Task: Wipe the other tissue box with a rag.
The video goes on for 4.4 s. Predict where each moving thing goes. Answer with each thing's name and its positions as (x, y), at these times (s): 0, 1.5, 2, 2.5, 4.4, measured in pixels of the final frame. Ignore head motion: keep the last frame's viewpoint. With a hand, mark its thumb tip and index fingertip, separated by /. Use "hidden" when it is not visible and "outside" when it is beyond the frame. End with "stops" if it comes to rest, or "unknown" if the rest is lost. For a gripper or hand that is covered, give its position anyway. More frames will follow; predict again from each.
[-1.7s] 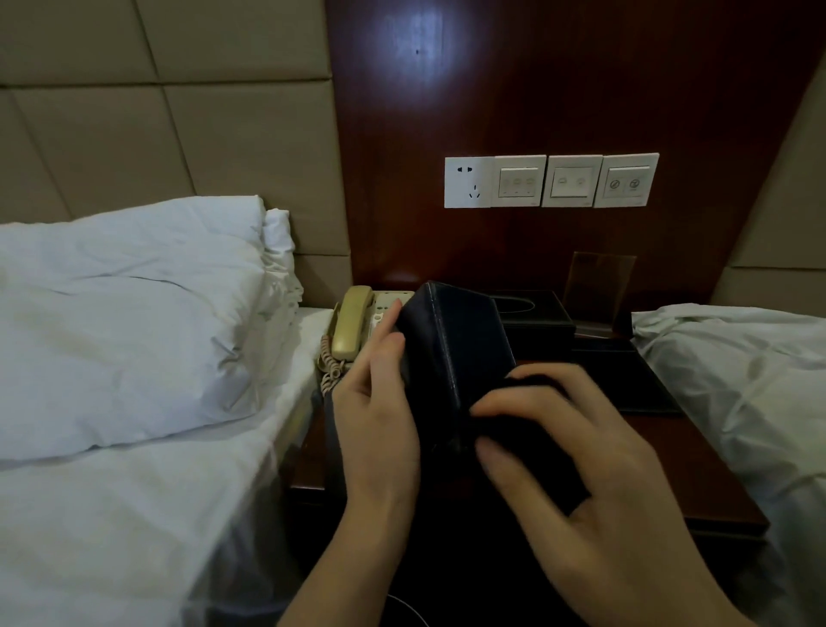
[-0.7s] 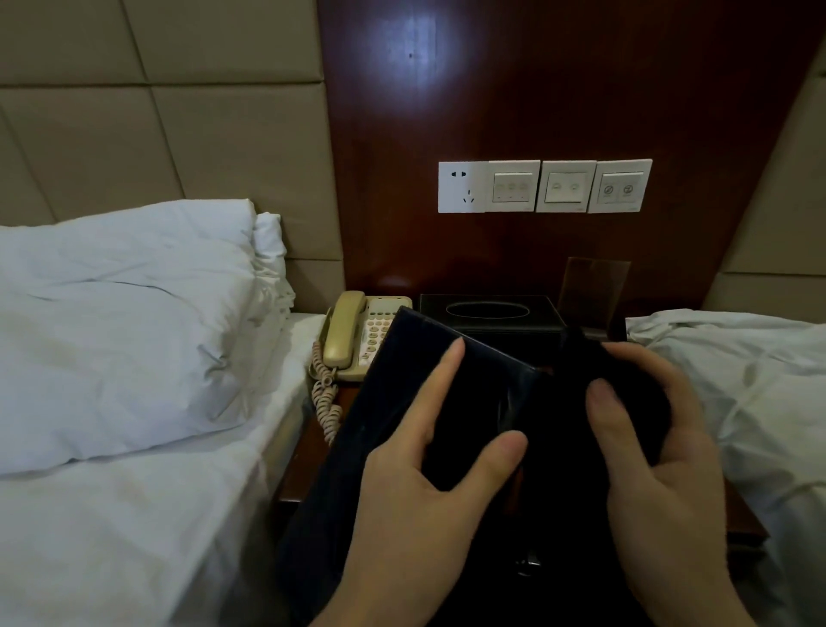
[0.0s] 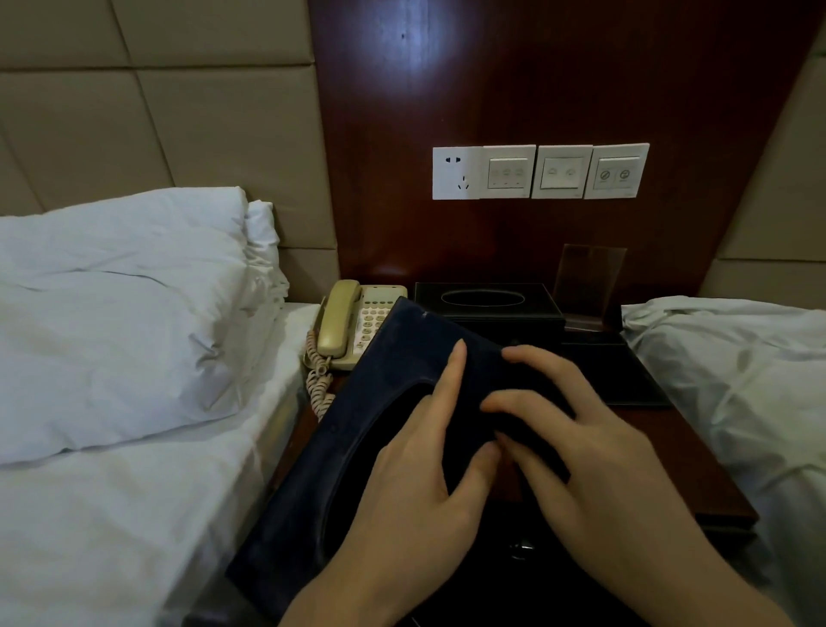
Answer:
dark blue leather tissue box: (381, 440) (440, 459) (475, 473) (457, 443) (465, 468)
black rag: (529, 433) (498, 421) (553, 399) (565, 441) (524, 410)
left hand: (498, 438)/(469, 333) (417, 384)/(422, 345) (477, 399)/(451, 340) (455, 378)/(451, 353) (458, 395)/(466, 378)
right hand: (498, 444)/(478, 407) (458, 431)/(460, 366) (520, 360)/(524, 334) (565, 378)/(554, 366) (481, 399)/(483, 351)

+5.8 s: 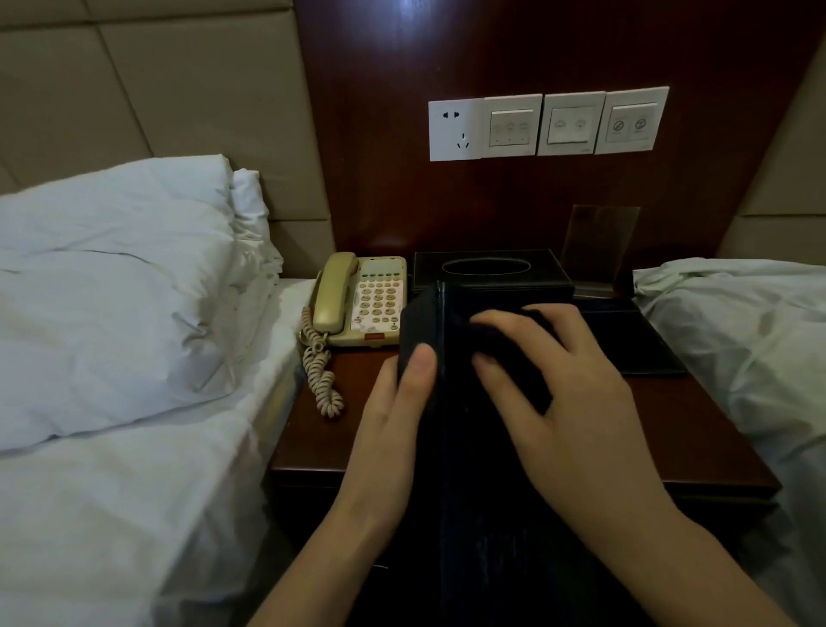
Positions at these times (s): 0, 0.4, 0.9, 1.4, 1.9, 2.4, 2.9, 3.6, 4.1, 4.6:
dark blue leather tissue box: (471, 446) (454, 455) (466, 461) (449, 437) (468, 430) (447, 418) (433, 402) (422, 397) (437, 406) (445, 389)
black rag: (523, 375) (491, 403) (501, 389) (530, 422) (558, 405) (481, 495) (476, 481) (474, 479) (523, 435) (536, 418)
left hand: (431, 348)/(454, 337) (394, 347)/(453, 358) (405, 349)/(450, 376) (378, 329)/(403, 344) (451, 381)/(417, 360) (423, 362)/(406, 349) (394, 341)/(390, 328) (361, 324)/(379, 328) (385, 332)/(396, 340) (423, 376)/(413, 344)
right hand: (480, 364)/(472, 319) (458, 416)/(439, 372) (459, 388)/(439, 342) (504, 387)/(488, 366) (524, 371)/(516, 345) (444, 520)/(401, 478) (436, 497)/(403, 447) (434, 484)/(412, 436) (507, 405)/(499, 380) (518, 384)/(509, 356)

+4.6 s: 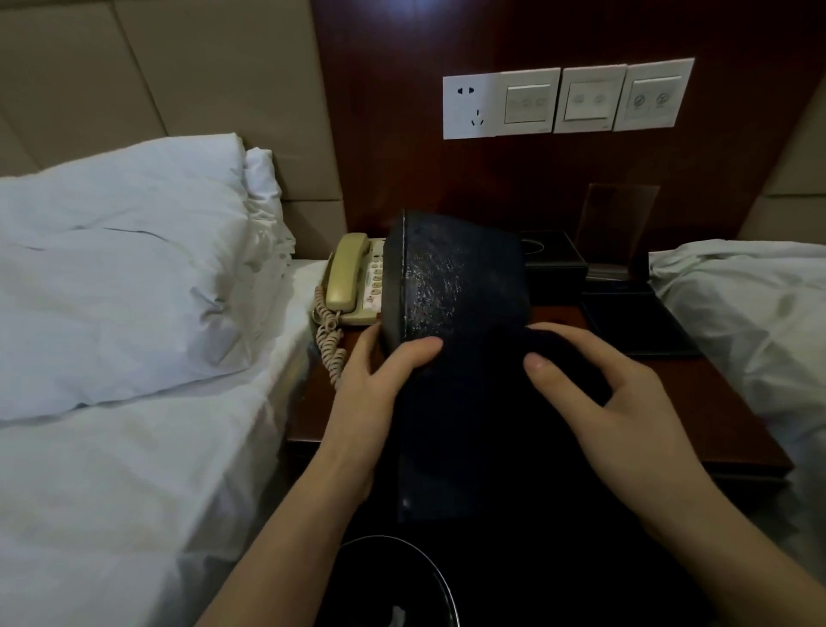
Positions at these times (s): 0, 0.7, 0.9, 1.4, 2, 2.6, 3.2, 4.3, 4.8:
dark blue leather tissue box: (458, 362) (445, 334) (449, 344) (463, 355) (442, 340) (406, 331) (482, 379) (520, 380) (492, 378)
black rag: (549, 388) (531, 418) (437, 482) (476, 514) (478, 471) (547, 403) (595, 353) (601, 323) (558, 353)
left hand: (437, 348)/(426, 319) (422, 323)/(419, 315) (423, 319)/(422, 315) (432, 339)/(430, 326) (425, 309)/(418, 309) (373, 314)/(381, 308) (452, 383)/(449, 335) (512, 360)/(518, 348) (479, 326)/(500, 310)
right hand: (531, 356)/(522, 328) (491, 407)/(482, 372) (406, 525)/(380, 463) (436, 538)/(409, 490) (440, 495)/(422, 449) (514, 419)/(510, 383) (550, 329)/(551, 322) (573, 304)/(576, 277) (510, 358)/(507, 324)

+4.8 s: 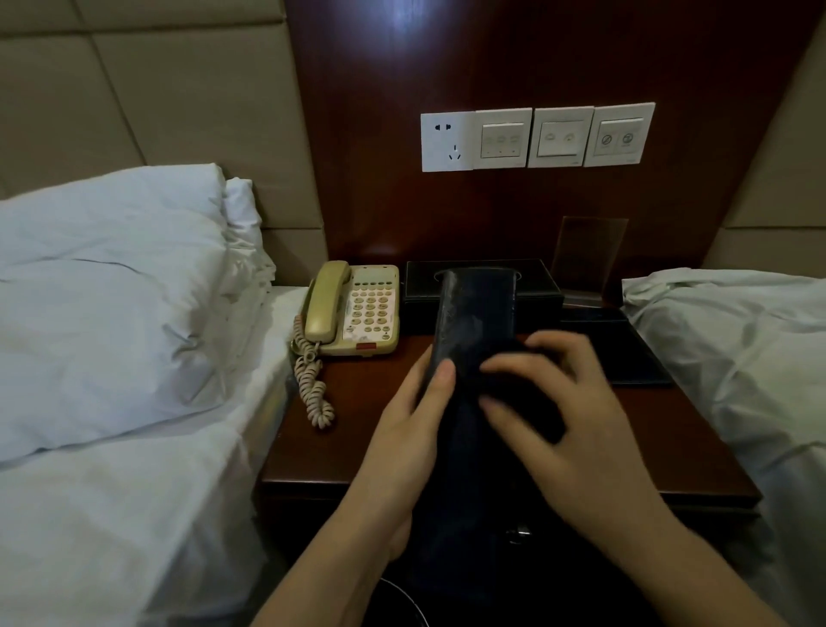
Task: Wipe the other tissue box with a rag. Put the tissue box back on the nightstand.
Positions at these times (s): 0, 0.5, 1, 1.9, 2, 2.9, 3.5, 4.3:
dark blue leather tissue box: (467, 420) (490, 401) (501, 394) (486, 363) (490, 366) (486, 268) (482, 267) (493, 266)
black rag: (529, 401) (567, 358) (585, 416) (635, 429) (631, 425) (580, 305) (570, 278) (428, 229)
left hand: (454, 367)/(475, 351) (425, 348)/(484, 338) (470, 363)/(512, 383) (430, 349)/(372, 320) (432, 348)/(392, 319) (428, 238)/(425, 250) (429, 238)/(428, 247) (399, 242)/(405, 236)
right hand: (482, 406)/(480, 370) (528, 351)/(526, 315) (542, 409)/(543, 373) (617, 358)/(594, 375) (625, 357)/(593, 380) (558, 246)/(557, 259) (551, 224)/(564, 244) (411, 229)/(405, 221)

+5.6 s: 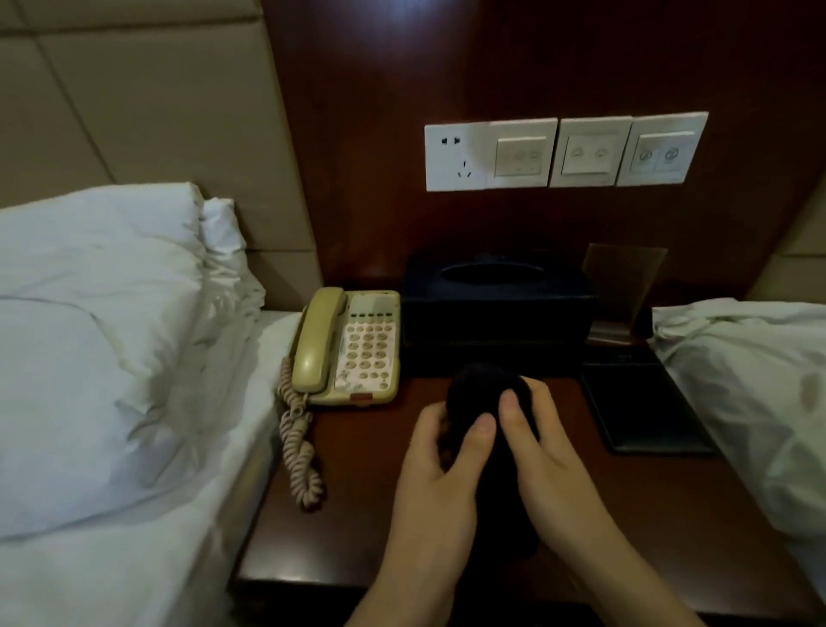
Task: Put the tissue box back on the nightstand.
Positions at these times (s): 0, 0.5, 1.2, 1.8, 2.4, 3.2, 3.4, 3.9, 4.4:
black rag: (490, 440) (472, 541) (688, 512) (360, 518) (397, 541) (372, 570) (353, 552) (333, 527) (315, 532)
left hand: (491, 415)/(494, 396) (476, 481)/(486, 464) (493, 478)/(508, 467) (325, 501)/(337, 485) (405, 511)/(400, 474) (360, 572)/(355, 522) (335, 521)/(340, 477) (320, 504)/(311, 448) (298, 538)/(303, 474)
right hand: (494, 390)/(477, 378) (475, 528)/(464, 474) (679, 507)/(696, 473) (359, 537)/(356, 489) (397, 546)/(407, 476) (382, 558)/(378, 516) (365, 526)/(371, 480) (346, 500)/(350, 454) (337, 520)/(339, 458)

